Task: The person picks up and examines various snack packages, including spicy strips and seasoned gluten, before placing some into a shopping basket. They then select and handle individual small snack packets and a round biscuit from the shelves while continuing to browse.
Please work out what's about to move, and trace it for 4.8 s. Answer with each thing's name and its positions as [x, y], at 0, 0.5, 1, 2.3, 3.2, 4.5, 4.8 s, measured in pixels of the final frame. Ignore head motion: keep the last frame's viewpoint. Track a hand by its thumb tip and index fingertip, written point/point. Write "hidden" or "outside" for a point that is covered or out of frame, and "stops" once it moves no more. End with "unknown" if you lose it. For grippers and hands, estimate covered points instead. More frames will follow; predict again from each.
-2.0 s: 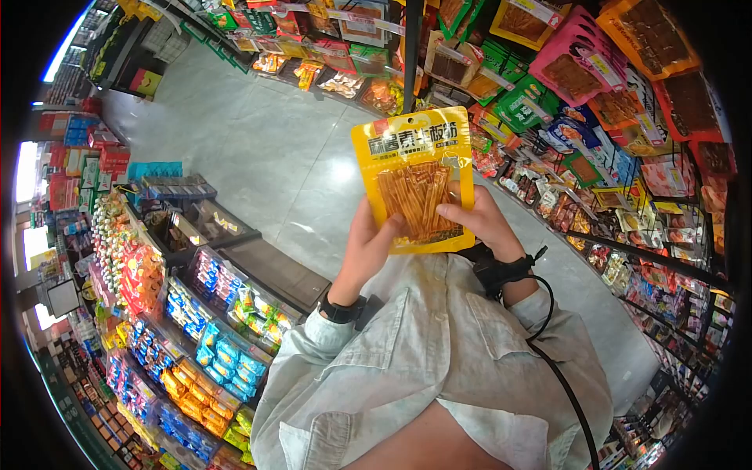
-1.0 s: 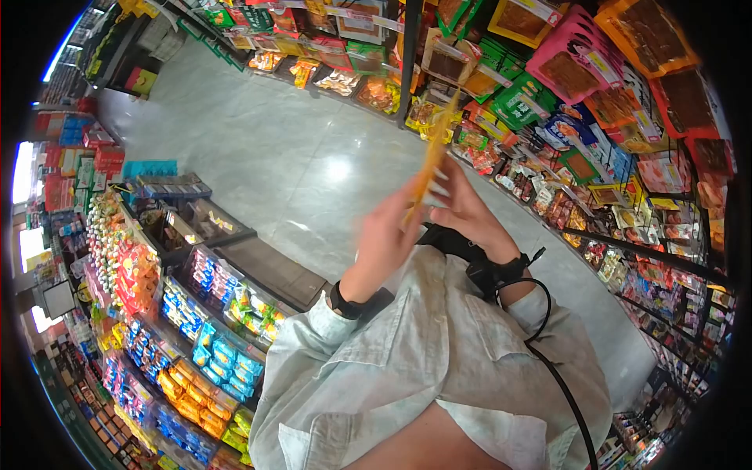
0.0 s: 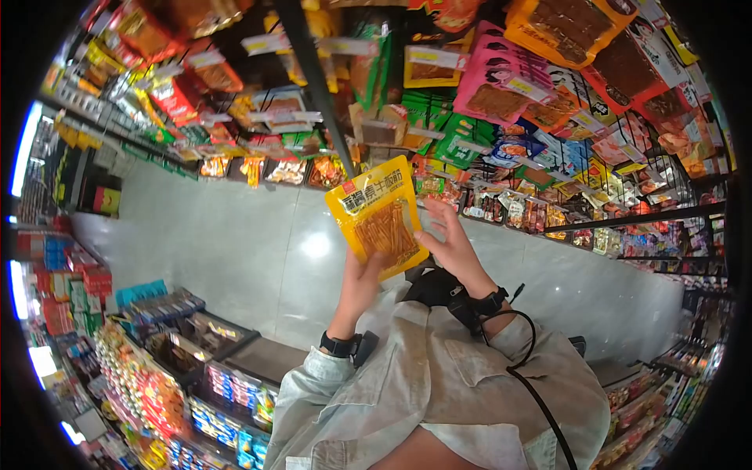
yellow sesame gluten strip packet: [378, 219] [458, 90] [447, 63] hidden [407, 24] stops
green spicy strip packet: [371, 68] [371, 68] [371, 68] [371, 68] [371, 74] [380, 90] [381, 114]
left hand: [380, 255]/[375, 230] [412, 150]/[407, 135] [409, 122]/[407, 112] [407, 94]/[405, 86] [378, 87]/[358, 65] [386, 82]/[379, 78] [386, 99]/[384, 97]
right hand: [417, 234]/[428, 201] [457, 132]/[452, 128] [457, 108]/[454, 105] [445, 114]/[445, 103] [442, 118]/[441, 114] [431, 120]/[430, 115] [414, 125]/[413, 117]

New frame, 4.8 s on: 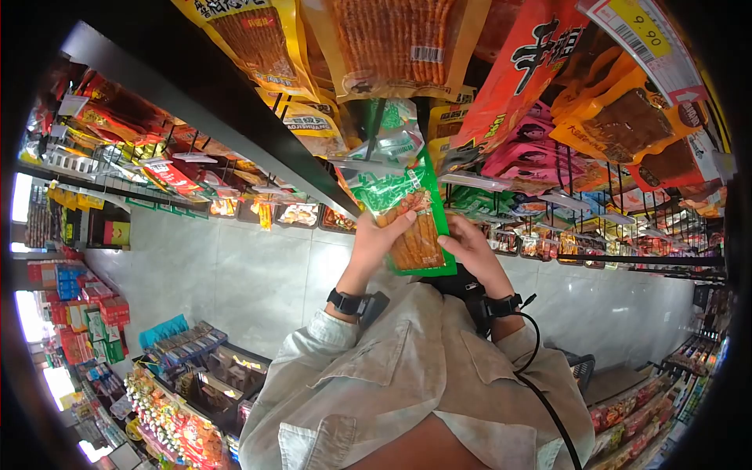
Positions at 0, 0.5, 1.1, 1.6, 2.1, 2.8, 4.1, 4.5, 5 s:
green spicy strip packet: [403, 211] [402, 218] [409, 221] [415, 222] [417, 226] [419, 225] [421, 229] stops
left hand: [412, 214]/[408, 202] [411, 225]/[408, 211] [418, 228]/[414, 213] [414, 228]/[409, 214] [408, 230]/[406, 216] [408, 228]/[407, 214] [416, 231]/[413, 216] stops
right hand: [441, 237]/[439, 223] [434, 246]/[430, 240] [438, 250]/[434, 243] [437, 250]/[433, 238] [438, 250]/[434, 239] [438, 249]/[434, 238] [443, 242]/[440, 226] [448, 242]/[445, 230] [449, 244]/[446, 232]

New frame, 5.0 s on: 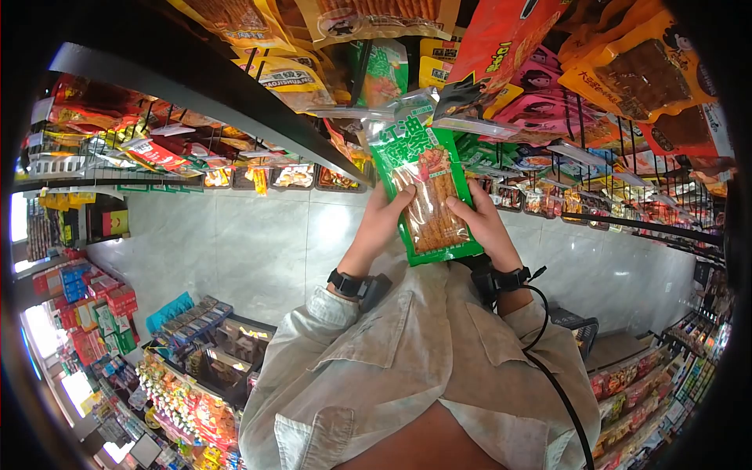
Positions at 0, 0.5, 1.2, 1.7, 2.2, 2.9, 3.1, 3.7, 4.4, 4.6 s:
green spicy strip packet: [424, 181] [428, 181] [398, 155] [390, 153] [392, 156] [392, 154] [389, 157] [389, 158] [372, 113] [368, 96]
left hand: [412, 188]/[410, 174] [421, 198]/[421, 179] [384, 177]/[384, 161] [378, 178]/[376, 160] [377, 175]/[375, 163] [376, 173]/[376, 160] [374, 174]/[373, 160] [377, 180]/[375, 161] [383, 160]/[358, 121] [388, 134]/[364, 93]
right hand: [450, 198]/[446, 186] [453, 194]/[450, 175] [426, 190]/[430, 183] [420, 184]/[426, 181] [420, 182]/[421, 173] [420, 182]/[422, 174] [416, 176]/[420, 157] [394, 126]/[379, 98] [393, 119]/[383, 78] [391, 117]/[385, 75]

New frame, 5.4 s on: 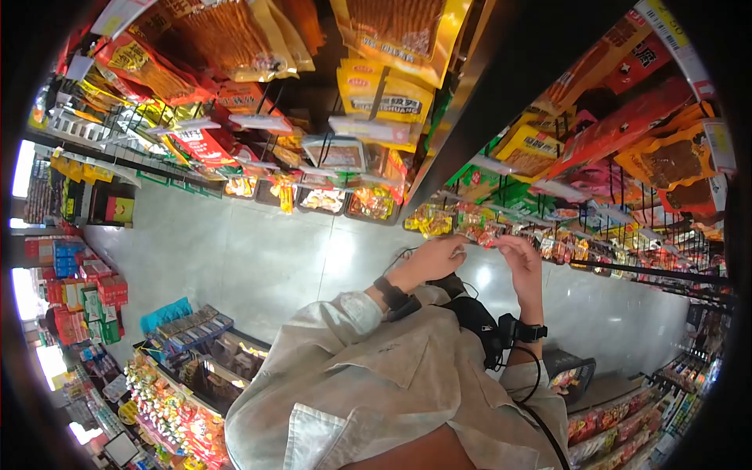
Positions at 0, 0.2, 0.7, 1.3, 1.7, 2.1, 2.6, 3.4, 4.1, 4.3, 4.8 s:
yellow Chaojishuang snack packet: [382, 112] [382, 112] [382, 112] [382, 112] [382, 112] [390, 118] [390, 128] [332, 247] [409, 413] [437, 440] [472, 451]
left hand: [463, 258]/[466, 243] [434, 290]/[438, 276] [377, 334]/[378, 321] [279, 296]/[282, 285] [260, 268]/[264, 259] [306, 183]/[305, 161] [351, 150]/[352, 138] [302, 266]/[312, 259] [373, 418]/[376, 412] [390, 445]/[398, 436] [430, 460]/[454, 458]
right hand: [505, 248]/[501, 238] [497, 277]/[494, 267] [449, 322]/[446, 311] [335, 261]/[335, 252] [338, 210]/[350, 193] [386, 145]/[420, 131] [397, 141]/[406, 133] [342, 265]/[358, 253] [385, 441]/[399, 438] [409, 465]/[421, 461] [465, 454]/[475, 441]

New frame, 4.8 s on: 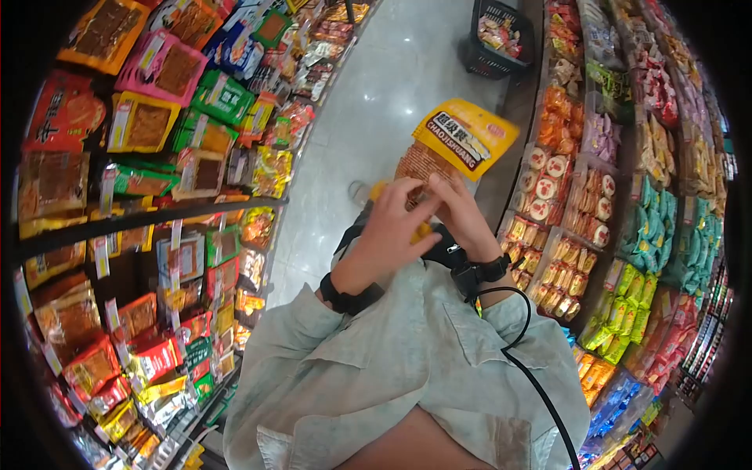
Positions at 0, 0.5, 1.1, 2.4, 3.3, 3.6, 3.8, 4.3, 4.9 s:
yellow Chaojishuang snack packet: [444, 164] [388, 79] [343, 142] [189, 274] [144, 241] [132, 237] [136, 234] [127, 220] [134, 225]
left hand: [436, 237]/[438, 199] [355, 121]/[327, 91] [399, 162]/[356, 162] [205, 305]/[177, 321] [140, 287]/[116, 280] [130, 283]/[106, 276] [132, 281]/[108, 273] [124, 258]/[103, 253] [197, 340]/[195, 334]
right hand: [432, 179]/[432, 157] [387, 76]/[378, 72] [366, 145]/[345, 147] [168, 272]/[158, 269] [129, 239]/[126, 234] [118, 240]/[115, 234] [122, 238]/[116, 227] [129, 247]/[123, 225] [153, 305]/[153, 303]

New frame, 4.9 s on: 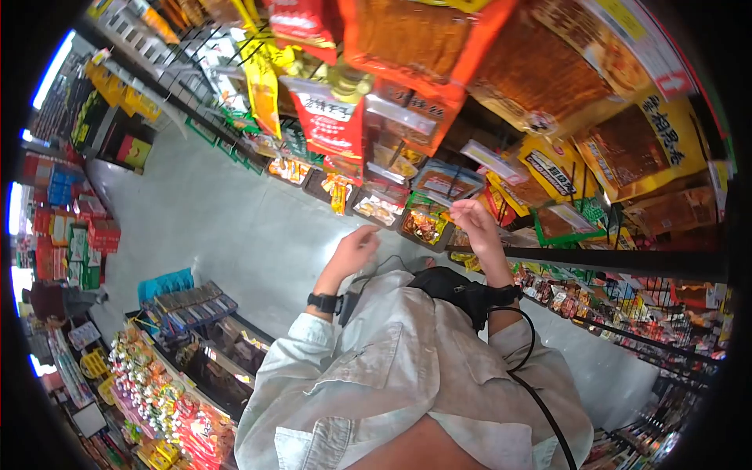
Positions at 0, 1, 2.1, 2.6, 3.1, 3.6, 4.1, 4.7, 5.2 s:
red crown-topped spicy strip packet: [329, 121] [329, 121] [318, 178] [328, 221] [371, 347] [310, 348] [246, 328] [253, 342] [324, 364]
left hand: [377, 242]/[379, 231] [322, 182]/[312, 162] [298, 196]/[312, 186] [322, 247]/[326, 228] [327, 346]/[333, 333] [273, 345]/[279, 337] [224, 328]/[226, 324] [232, 340]/[234, 339] [290, 367]/[296, 360]
right hand: [456, 213]/[455, 207] [385, 181]/[382, 173] [335, 200]/[345, 191] [315, 255]/[355, 233] [365, 354]/[369, 338] [314, 361]/[318, 340] [255, 343]/[262, 330] [261, 353]/[266, 338] [349, 390]/[350, 375]

